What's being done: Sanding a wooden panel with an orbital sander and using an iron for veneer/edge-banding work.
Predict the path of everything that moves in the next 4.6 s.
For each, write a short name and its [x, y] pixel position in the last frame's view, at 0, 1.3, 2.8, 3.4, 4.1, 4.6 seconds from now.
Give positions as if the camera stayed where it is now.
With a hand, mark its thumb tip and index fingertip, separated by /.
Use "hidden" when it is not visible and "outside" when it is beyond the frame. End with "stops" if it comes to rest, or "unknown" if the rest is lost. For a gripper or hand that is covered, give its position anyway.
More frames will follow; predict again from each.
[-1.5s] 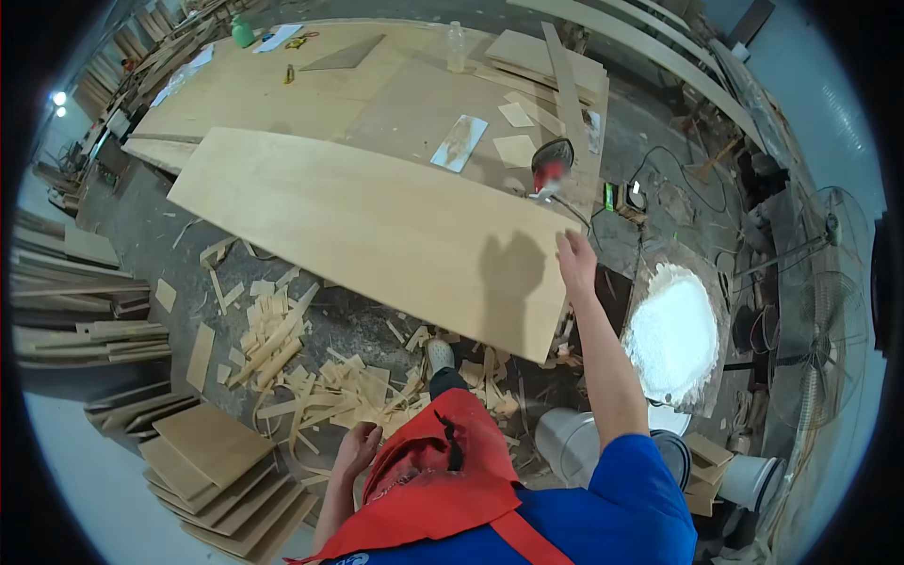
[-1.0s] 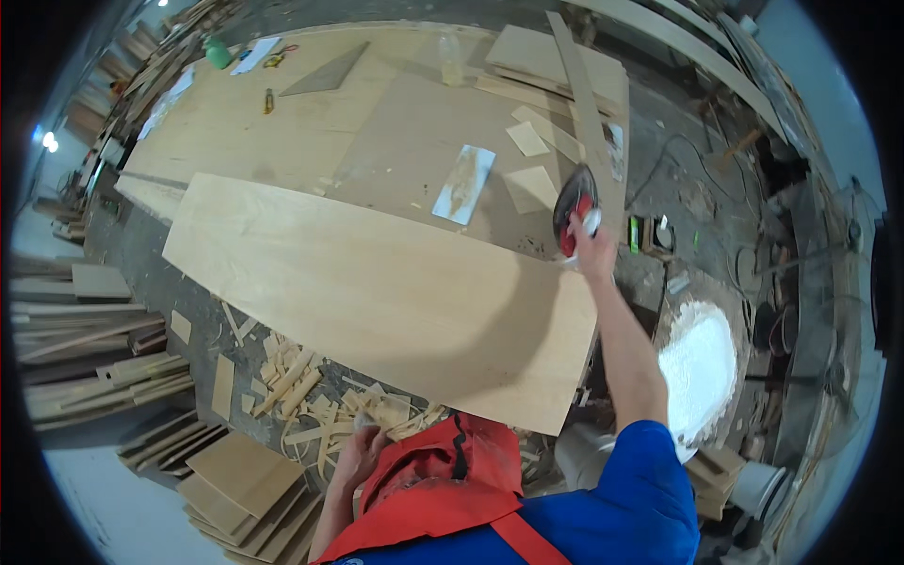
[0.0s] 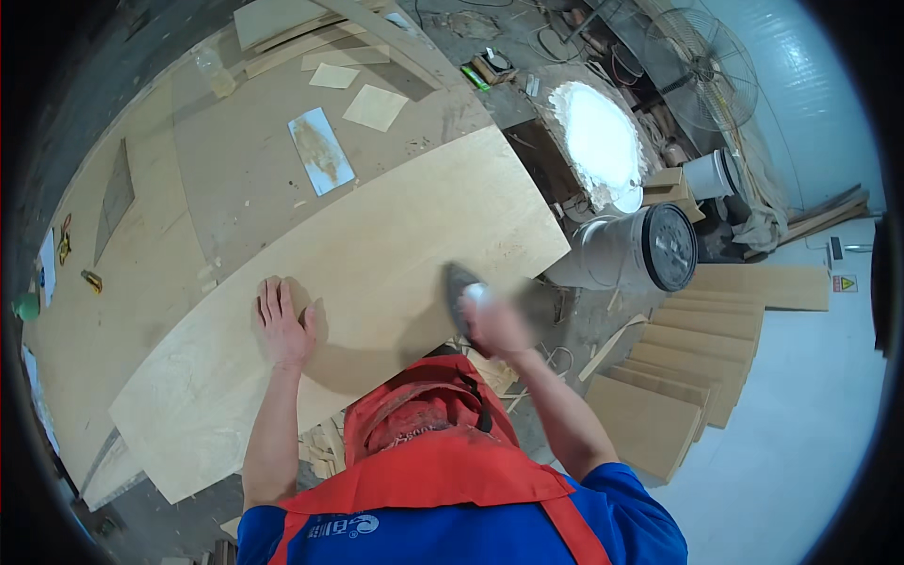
red and white electric iron: [470, 304] [546, 256] [425, 162] [470, 147] [260, 303] [478, 232]
left hand: [307, 307]/[284, 279] [304, 305]/[282, 279] [304, 317]/[280, 290] [295, 322]/[271, 295] [224, 357]/[197, 349] [223, 351]/[199, 343]
right hand: [467, 300]/[478, 313] [558, 224]/[547, 252] [417, 131]/[431, 154] [464, 117]/[477, 140] [247, 320]/[269, 311] [497, 190]/[490, 225]

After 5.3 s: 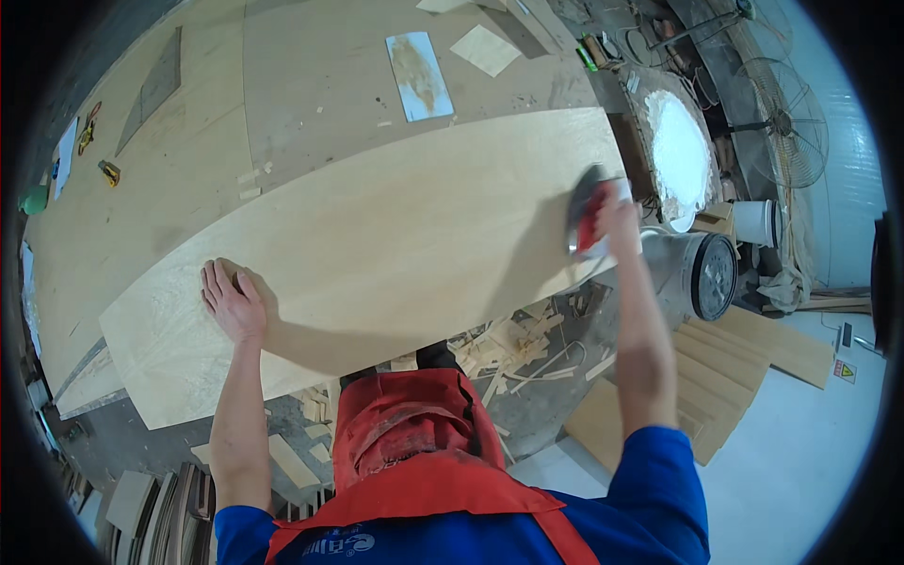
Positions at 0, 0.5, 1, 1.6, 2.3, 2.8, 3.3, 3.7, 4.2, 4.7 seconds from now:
red and white electric iron: [593, 215] [388, 311] [524, 272] [392, 330] [302, 273] [427, 150] [303, 187] [203, 243] [507, 127] [194, 262]
left hand: [240, 273]/[215, 258] [233, 276]/[216, 257] [222, 302]/[200, 286] [230, 284]/[208, 266] [184, 312]/[165, 298] [185, 331]/[164, 318] [191, 320]/[170, 310] [184, 320]/[163, 315] [184, 320]/[162, 317] [164, 327]/[147, 323]
right hand: [610, 184]/[597, 216] [375, 309]/[397, 321] [532, 254]/[536, 265] [389, 317]/[405, 332] [283, 261]/[307, 269] [425, 112]/[431, 137] [285, 158]/[308, 173] [169, 222]/[199, 236] [499, 91]/[504, 105] [176, 253]/[188, 246]

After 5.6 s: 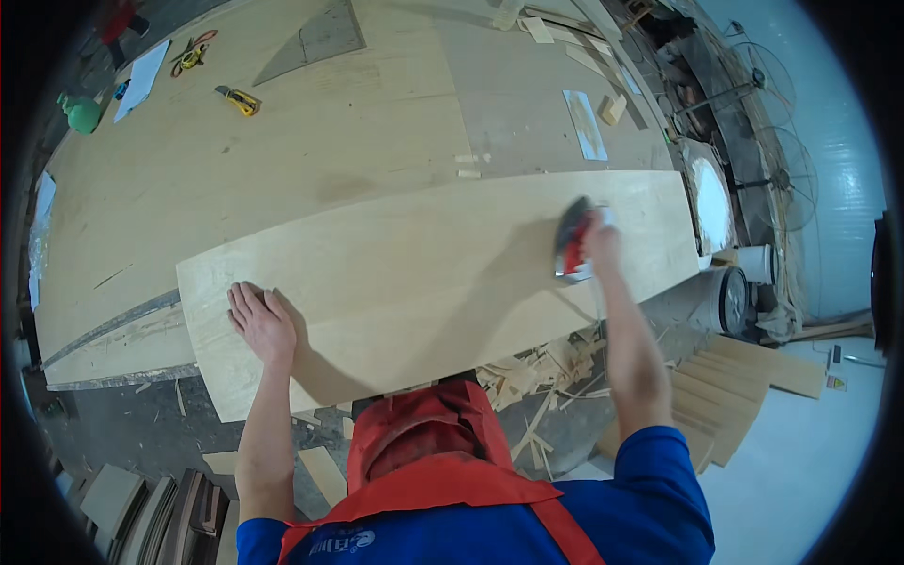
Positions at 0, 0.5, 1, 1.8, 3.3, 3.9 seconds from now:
red and white electric iron: [578, 240] [395, 307] [608, 274] [546, 319] [272, 281] [516, 185]
left hand: [268, 293]/[243, 282] [253, 305]/[232, 290] [257, 303]/[235, 288] [241, 312]/[223, 292] [218, 321]/[201, 299] [218, 332]/[197, 308]
right hand: [596, 210]/[587, 240] [387, 313]/[408, 313] [631, 243]/[618, 270] [556, 300]/[549, 320] [254, 288]/[280, 290] [512, 145]/[519, 159]

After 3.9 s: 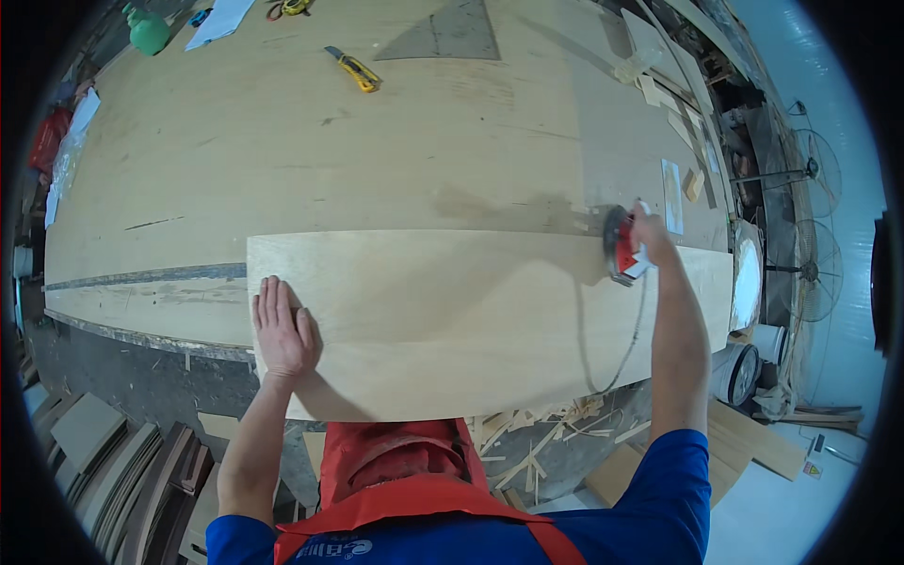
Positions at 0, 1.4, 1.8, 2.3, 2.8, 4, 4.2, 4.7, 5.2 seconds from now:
red and white electric iron: [623, 244] [574, 309] [302, 331] [617, 351] [405, 375] [316, 399] [334, 397] [295, 372] [323, 330]
left hand: [301, 313]/[282, 281] [263, 298]/[261, 294] [244, 260]/[245, 247] [303, 280]/[298, 250] [311, 275]/[307, 242] [324, 276]/[321, 244] [300, 263]/[300, 231] [206, 305]/[199, 286] [209, 309]/[201, 288]
right hand: [631, 207]/[631, 220] [605, 280]/[583, 307] [292, 333]/[322, 343] [650, 334]/[624, 348] [393, 374]/[395, 381] [298, 410]/[316, 412] [325, 405]/[337, 410] [289, 366]/[314, 378] [314, 311]/[342, 322]

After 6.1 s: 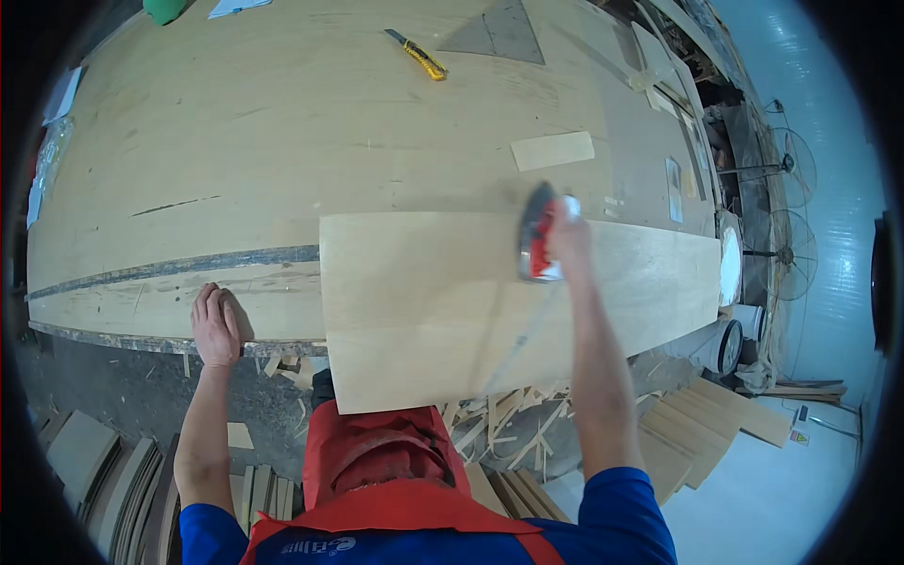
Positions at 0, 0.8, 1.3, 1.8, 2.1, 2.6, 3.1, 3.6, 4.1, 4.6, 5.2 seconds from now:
red and white electric iron: [544, 233] [331, 212] [527, 224] [391, 243] [325, 282] [358, 322] [381, 357] [418, 384] [468, 397] [528, 373] [462, 404]
right hand: [558, 193]/[550, 221] [307, 166]/[332, 201] [548, 193]/[535, 212] [378, 214]/[391, 230] [325, 263]/[348, 262] [350, 313]/[364, 314] [376, 347]/[387, 351] [421, 377]/[420, 382] [472, 390]/[470, 395] [554, 354]/[532, 367] [485, 417]/[470, 417]

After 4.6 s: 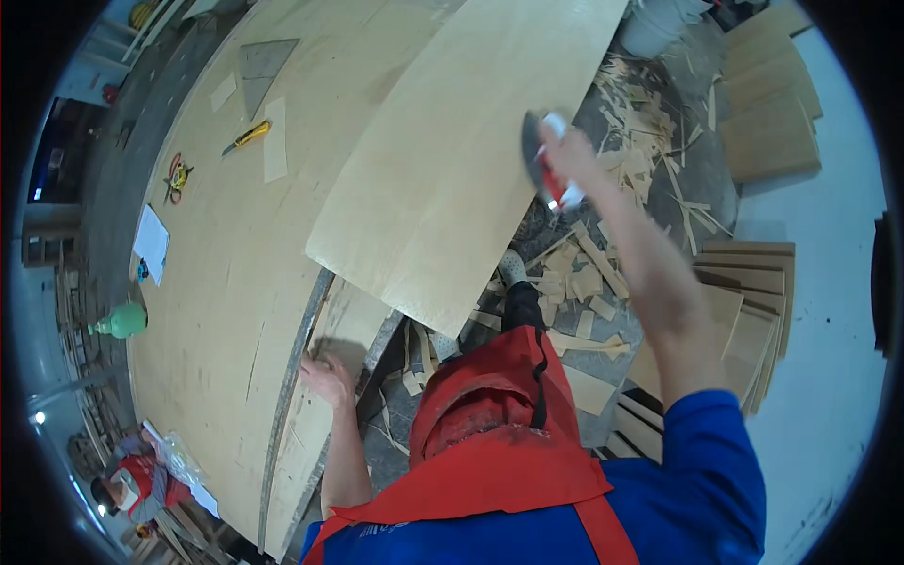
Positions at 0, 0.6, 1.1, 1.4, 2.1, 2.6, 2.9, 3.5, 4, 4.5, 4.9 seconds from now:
red and white electric iron: [551, 162] [531, 239] [484, 347] [552, 239] [596, 99] [463, 237] [458, 222] [404, 242] [436, 84] [320, 229] [439, 38]
left hand: [326, 355]/[308, 349] [391, 226]/[370, 195] [395, 220]/[370, 190] [404, 215]/[379, 184] [384, 232]/[364, 199] [378, 226]/[361, 197] [323, 341]/[314, 337] [335, 366]/[344, 372] [339, 369]/[347, 376] [342, 361]/[350, 366] [340, 375]/[347, 380]
right hand: [541, 127]/[550, 156] [557, 227]/[552, 242] [535, 330]/[512, 357] [576, 223]/[571, 249] [594, 61]/[596, 87] [456, 250]/[475, 256] [437, 212]/[460, 222] [386, 245]/[413, 239] [415, 55]/[422, 72] [280, 230]/[300, 234] [399, 31]/[426, 23]

